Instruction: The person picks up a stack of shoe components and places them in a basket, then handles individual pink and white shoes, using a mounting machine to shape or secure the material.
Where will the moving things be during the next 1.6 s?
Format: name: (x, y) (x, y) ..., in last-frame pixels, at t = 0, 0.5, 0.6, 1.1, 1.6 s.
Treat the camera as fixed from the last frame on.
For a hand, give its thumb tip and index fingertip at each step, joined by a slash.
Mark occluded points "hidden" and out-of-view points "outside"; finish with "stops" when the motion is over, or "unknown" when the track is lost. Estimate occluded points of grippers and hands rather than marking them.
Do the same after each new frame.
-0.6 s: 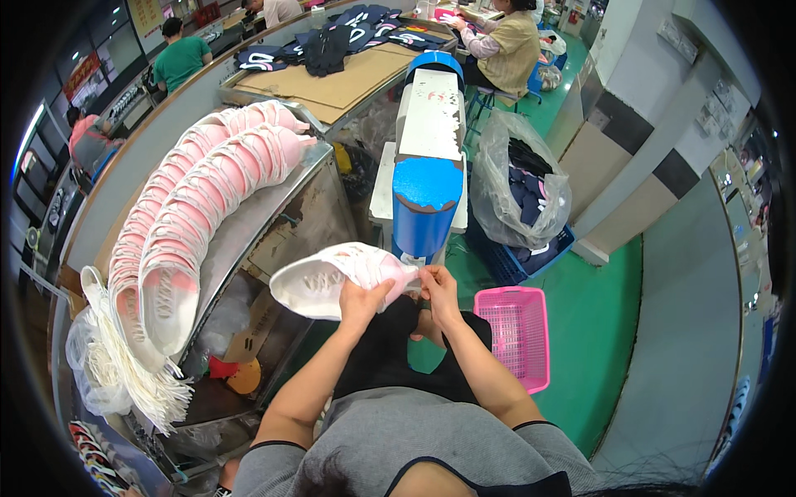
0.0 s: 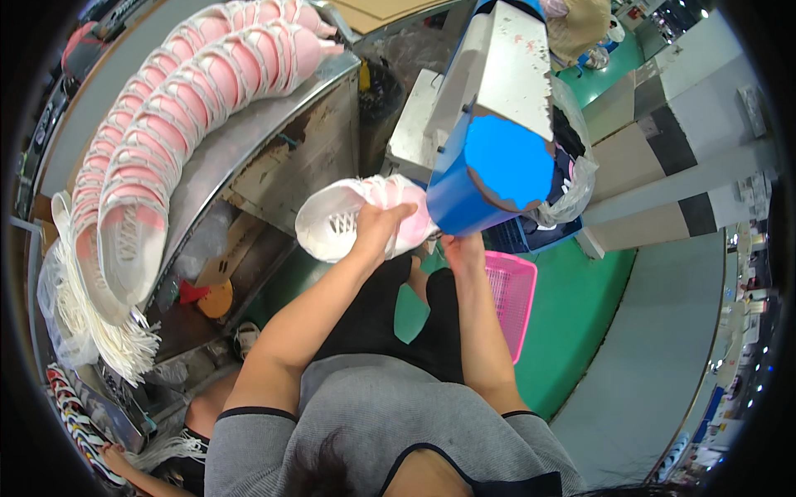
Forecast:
pink and white shoe upper: (366, 217) (311, 231) (287, 252) (256, 263) (140, 312)
left hand: (409, 210)/(409, 202) (324, 225)/(324, 211) (307, 255)/(302, 237) (272, 263)/(265, 253) (149, 268)/(146, 273)
right hand: (458, 212)/(456, 209) (402, 250)/(405, 235) (392, 213)/(390, 196) (397, 178)/(400, 170) (295, 181)/(306, 169)

